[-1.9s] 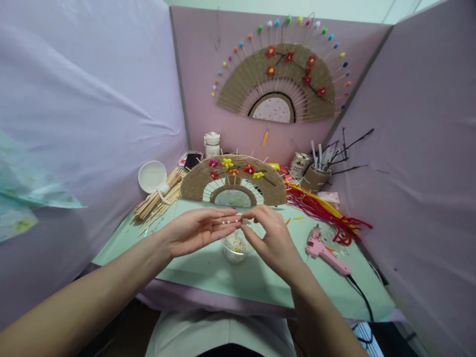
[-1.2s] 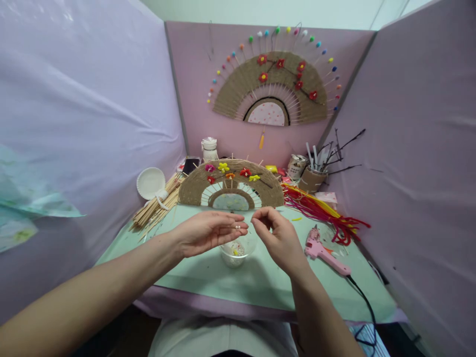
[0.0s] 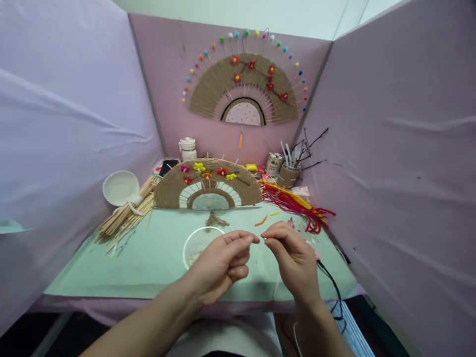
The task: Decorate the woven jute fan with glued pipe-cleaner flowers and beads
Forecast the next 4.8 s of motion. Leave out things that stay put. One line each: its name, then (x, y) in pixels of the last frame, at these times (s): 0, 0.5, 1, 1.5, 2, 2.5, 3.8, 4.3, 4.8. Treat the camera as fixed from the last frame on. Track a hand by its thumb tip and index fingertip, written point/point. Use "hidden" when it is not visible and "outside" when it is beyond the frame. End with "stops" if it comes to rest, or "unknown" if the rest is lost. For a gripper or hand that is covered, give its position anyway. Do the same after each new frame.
pink hot glue gun: (316, 255) (316, 255) (316, 255) (316, 255) (316, 255) (292, 239) (252, 223) (268, 221) (290, 188)
clear plastic bowl of beads: (201, 246) (198, 251) (183, 223) stops
small white pearl bead: (263, 238) (254, 236) (246, 233) (240, 232) (241, 237) (237, 224) (242, 233) (242, 235) (207, 185)
left hand: (255, 235)/(255, 243) (250, 270)/(248, 285) (237, 259)/(232, 270) (243, 231)/(240, 238) (242, 235)/(237, 239) (235, 224)/(232, 227) (242, 233)/(235, 238) (242, 233)/(234, 237) (209, 186)/(204, 190)
right hand: (265, 237)/(262, 241) (243, 251)/(241, 256) (206, 246)/(202, 249) (246, 231)/(241, 233) (270, 237)/(265, 229) (298, 248)/(299, 238) (246, 237)/(254, 226) (255, 227)/(256, 229) (289, 196)/(280, 208)

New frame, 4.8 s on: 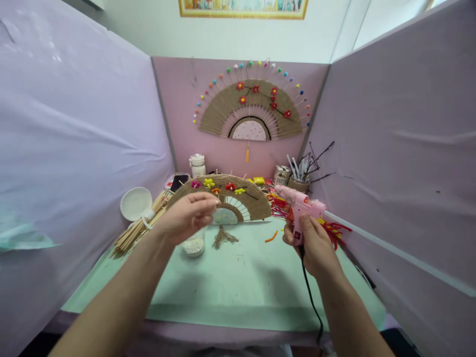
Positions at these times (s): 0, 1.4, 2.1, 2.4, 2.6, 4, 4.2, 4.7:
pink hot glue gun: (300, 205) (223, 154) (219, 155) stops
small white pearl bead: (219, 201) (207, 163) stops
left hand: (221, 202)/(215, 205) (206, 161)/(208, 164) stops
right hand: (300, 211)/(291, 223) (237, 160)/(246, 183) (234, 162)/(243, 184) (234, 162)/(242, 183) (233, 161)/(242, 182) stops

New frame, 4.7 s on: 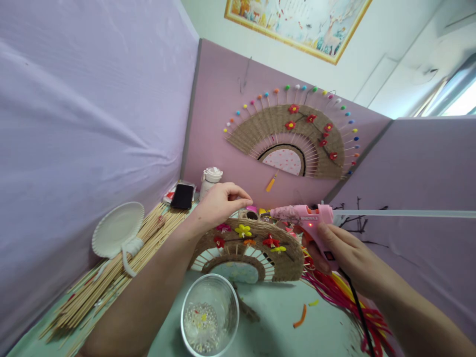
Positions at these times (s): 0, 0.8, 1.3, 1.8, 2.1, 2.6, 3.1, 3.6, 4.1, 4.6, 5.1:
pink hot glue gun: (309, 220) (355, 267) (378, 286) (387, 289) (390, 291) (395, 294) (393, 294) (391, 294) (392, 295) (387, 298) (351, 294)
small white pearl bead: (252, 202) (260, 203) (267, 211) (268, 212) (267, 212) (267, 212) (267, 211) (269, 213) stops
small white pearl bead: hidden hidden hidden hidden hidden hidden hidden hidden hidden outside (293, 329)
left hand: (252, 201)/(252, 204) (259, 202)/(256, 205) (264, 208)/(262, 210) (265, 210)/(262, 212) (264, 210)/(262, 212) (265, 211)/(262, 212) (265, 209)/(262, 210) (267, 210)/(263, 212) (275, 184)/(267, 179) outside/(318, 352) (298, 308)/(295, 311)
right hand: (312, 223)/(314, 253) (376, 270)/(332, 281) (400, 296)/(355, 303) (412, 301)/(357, 299) (415, 301)/(363, 305) (424, 307)/(359, 302) (420, 305)/(367, 309) (417, 305)/(363, 305) (412, 304)/(358, 302) (413, 307)/(358, 299) (369, 302)/(331, 307)

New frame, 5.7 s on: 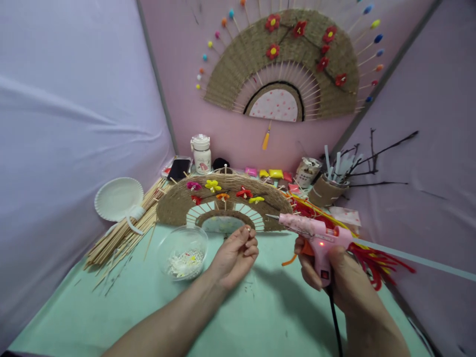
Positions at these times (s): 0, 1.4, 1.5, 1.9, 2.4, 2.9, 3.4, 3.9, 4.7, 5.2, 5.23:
pink hot glue gun: (318, 236) (310, 254) (310, 254) (308, 255) (308, 255) (309, 256) (309, 255) (307, 259) stops
right hand: (332, 243)/(296, 250) (323, 262)/(291, 270) (323, 262)/(291, 271) (318, 262)/(290, 271) (319, 263)/(291, 271) (321, 264)/(291, 271) (321, 264)/(292, 271) (315, 268)/(290, 278) (312, 265)/(295, 282) (310, 264)/(292, 279) (310, 264)/(292, 279)

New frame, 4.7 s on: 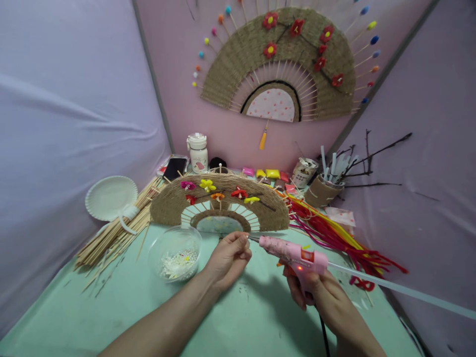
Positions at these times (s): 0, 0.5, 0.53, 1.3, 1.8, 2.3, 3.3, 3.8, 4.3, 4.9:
pink hot glue gun: (298, 259) (298, 258) (298, 258) (298, 258) (298, 258) (296, 258) (324, 265) stops
small white pearl bead: (248, 236) (247, 237) (247, 236) (247, 237) (247, 237) (247, 237) (243, 159) (245, 168) stops
left hand: (247, 235)/(245, 237) (247, 235)/(245, 237) (247, 235)/(245, 237) (248, 236)/(245, 239) (247, 236)/(245, 238) (247, 236)/(245, 237) (248, 161)/(240, 158) (249, 169)/(242, 163) stops
right hand: (305, 266)/(288, 283) (303, 265)/(285, 280) (303, 265)/(285, 280) (303, 266)/(287, 280) (303, 265)/(289, 284) (301, 266)/(288, 283) (343, 277)/(313, 303) (339, 281)/(309, 302) (339, 281)/(311, 303) (343, 285)/(310, 304)

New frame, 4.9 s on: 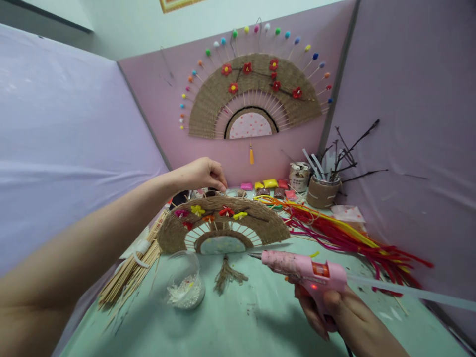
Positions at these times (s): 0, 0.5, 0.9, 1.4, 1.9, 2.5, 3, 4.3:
pink hot glue gun: (311, 274) (312, 272) (335, 253) (322, 250) (320, 254) (312, 266) (307, 273) (305, 274)
small white pearl bead: hidden hidden hidden hidden (252, 245) (246, 253) stops
left hand: (228, 192)/(224, 187) (219, 157)/(219, 166) (269, 295)/(264, 281) (260, 266)/(260, 277) (253, 246)/(251, 243) (246, 254)/(245, 251) (245, 253)/(243, 252) (244, 252)/(245, 257)
right hand: (327, 289)/(309, 317) (326, 285)/(296, 301) (355, 263)/(307, 266) (342, 261)/(301, 265) (339, 263)/(298, 267) (324, 277)/(291, 283) (317, 283)/(294, 297) (313, 281)/(293, 299)

